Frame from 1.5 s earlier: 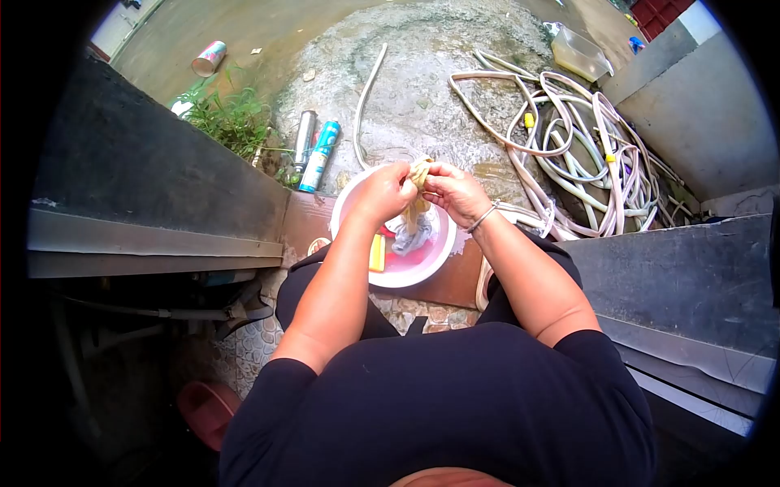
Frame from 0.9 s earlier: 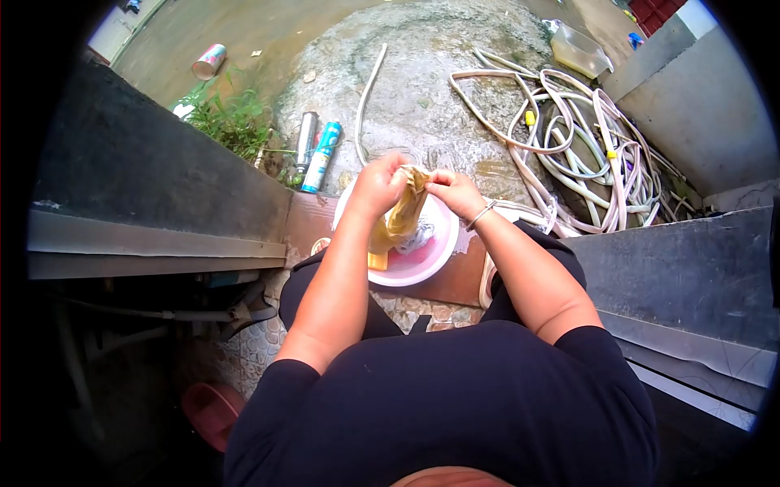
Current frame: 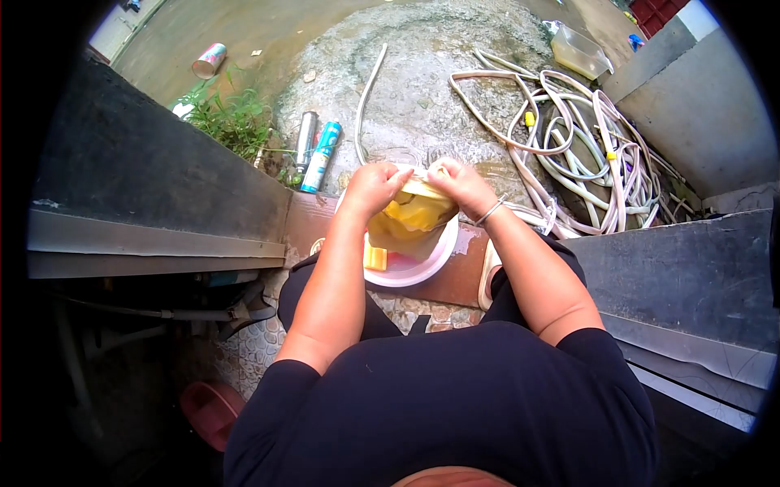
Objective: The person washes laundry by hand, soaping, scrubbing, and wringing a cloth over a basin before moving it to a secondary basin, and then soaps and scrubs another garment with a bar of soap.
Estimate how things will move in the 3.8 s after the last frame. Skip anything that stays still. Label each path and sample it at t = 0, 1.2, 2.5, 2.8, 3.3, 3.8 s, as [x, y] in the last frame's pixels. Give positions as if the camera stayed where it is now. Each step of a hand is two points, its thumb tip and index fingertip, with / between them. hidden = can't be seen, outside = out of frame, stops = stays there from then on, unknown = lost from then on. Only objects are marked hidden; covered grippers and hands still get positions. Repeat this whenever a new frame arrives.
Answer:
yellow cloth garment: [412, 217] [423, 200] [402, 205] [418, 243] [403, 207] [423, 227]
left hand: [411, 171]/[397, 182] [396, 175]/[402, 177] [460, 193]/[443, 203] [445, 180]/[431, 193] [463, 204]/[445, 212] [458, 191]/[441, 203]
right hand: [429, 174]/[428, 176] [454, 149]/[445, 151] [448, 184]/[435, 188] [426, 171]/[416, 178] [436, 163]/[424, 173] [432, 170]/[420, 178]

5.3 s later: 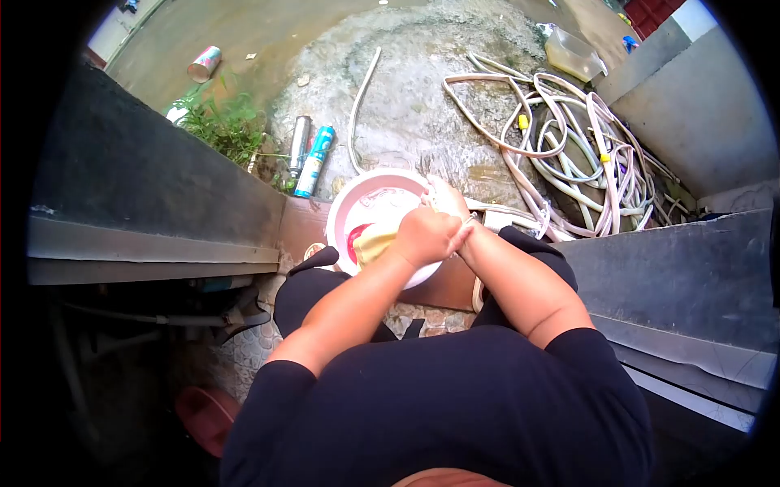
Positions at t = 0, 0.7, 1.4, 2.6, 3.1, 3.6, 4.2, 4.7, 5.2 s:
yellow cloth garment: [380, 241] [404, 227] [421, 172] [425, 194] [422, 197] [425, 186] [420, 189] [422, 195] [422, 198]
left hand: [458, 213]/[440, 221] [416, 171]/[402, 173] [399, 191]/[389, 180] [423, 175]/[415, 176] [415, 167]/[405, 169] [415, 180]/[413, 163] [424, 173]/[411, 179] [420, 178]/[409, 186] [421, 178]/[408, 172]
right hand: [430, 171]/[422, 179] [405, 205]/[403, 199] [473, 144]/[456, 140] [423, 173]/[415, 167] [420, 177]/[409, 170] [441, 156]/[421, 159] [420, 169]/[407, 167] stops

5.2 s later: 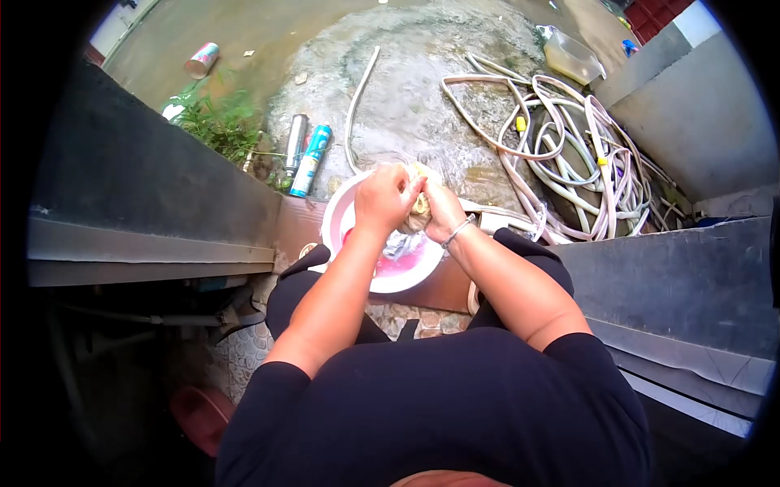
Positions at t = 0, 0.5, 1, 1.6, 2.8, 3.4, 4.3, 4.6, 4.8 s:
yellow cloth garment: [419, 201] [406, 186] [433, 207] [410, 198] [406, 182] [417, 186] [412, 183] [409, 195] [407, 207]
left hand: [419, 180]/[406, 174] [416, 195]/[414, 147] [449, 209]/[437, 204] [403, 165]/[393, 166] [388, 185]/[385, 172] [389, 191]/[392, 176] [367, 169]/[376, 163] [377, 169]/[381, 163] [383, 165]/[382, 161]
right hand: [419, 171]/[407, 169] [412, 178]/[400, 181] [426, 176]/[408, 175] [417, 177]/[403, 173] [420, 184]/[415, 169] [425, 181]/[422, 165] [448, 170]/[448, 154] [429, 185]/[433, 178] [428, 191]/[431, 193]

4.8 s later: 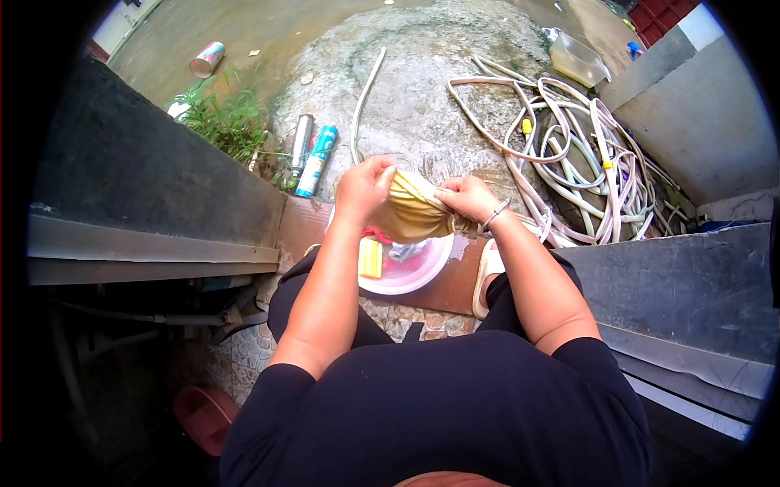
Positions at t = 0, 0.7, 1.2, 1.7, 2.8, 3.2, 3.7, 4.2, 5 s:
yellow cloth garment: [414, 209] [422, 214] [414, 200] [406, 193] [421, 205] [422, 223] [385, 234] [478, 195] [484, 155]
left hand: [391, 167]/[390, 163] [419, 195]/[408, 178] [391, 180]/[389, 173] [367, 175]/[369, 166] [428, 219]/[413, 173] [421, 213]/[420, 186] [387, 171]/[394, 153] [494, 201]/[489, 190] [464, 122]/[468, 90]
right hand: [435, 194]/[438, 196] [434, 178]/[431, 181] [445, 194]/[444, 189] [474, 159]/[467, 156] [428, 172]/[406, 166] [409, 207]/[394, 184] [446, 178]/[422, 193] [476, 137]/[444, 132] [478, 128]/[443, 114]

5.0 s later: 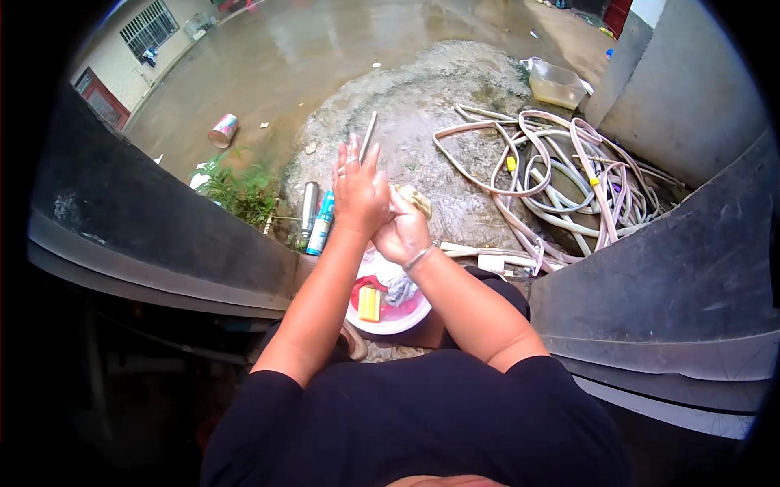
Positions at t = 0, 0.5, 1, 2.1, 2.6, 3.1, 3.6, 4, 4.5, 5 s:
yellow cloth garment: [408, 200] [400, 218] [404, 223] [393, 222] [400, 210] [405, 211] [402, 209] [391, 217] [384, 227] [375, 202]
left hand: [388, 177]/[387, 151] [399, 200]/[397, 172] [422, 215]/[415, 179] [405, 218]/[392, 220] [413, 225]/[403, 228] [411, 220]/[400, 225] [397, 218]/[385, 225] [405, 231]/[394, 236] [398, 229]/[384, 210] [378, 206]/[370, 196]
right hand: [397, 179]/[368, 175] [398, 185]/[369, 182] [403, 185]/[376, 181] [402, 194]/[374, 204] [394, 203]/[376, 198] [393, 207]/[378, 200] [385, 210]/[368, 204] [380, 208]/[368, 208] [392, 200]/[366, 205] [386, 201]/[355, 211]

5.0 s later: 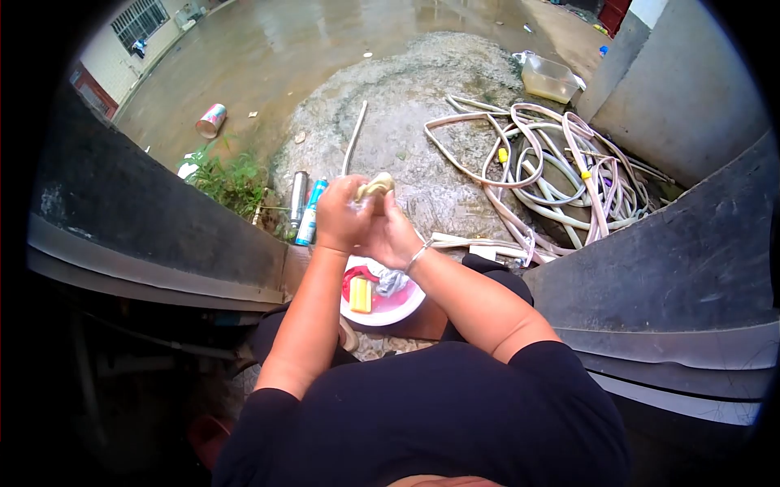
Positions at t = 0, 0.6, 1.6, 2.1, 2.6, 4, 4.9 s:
yellow cloth garment: [373, 190] [394, 193] [390, 203] [379, 205] [391, 221] [353, 186] [393, 218]
left hand: [376, 194]/[368, 183] [404, 216]/[394, 214] [392, 218]/[380, 191] [372, 223]/[370, 191] [411, 223]/[399, 221] [360, 190]/[357, 166] [405, 211]/[395, 209]
right hand: [385, 189]/[352, 199] [387, 188]/[382, 187] [382, 199]/[371, 200] [374, 199]/[359, 207] [381, 197]/[364, 204] [387, 191]/[369, 213] [396, 200]/[379, 201]

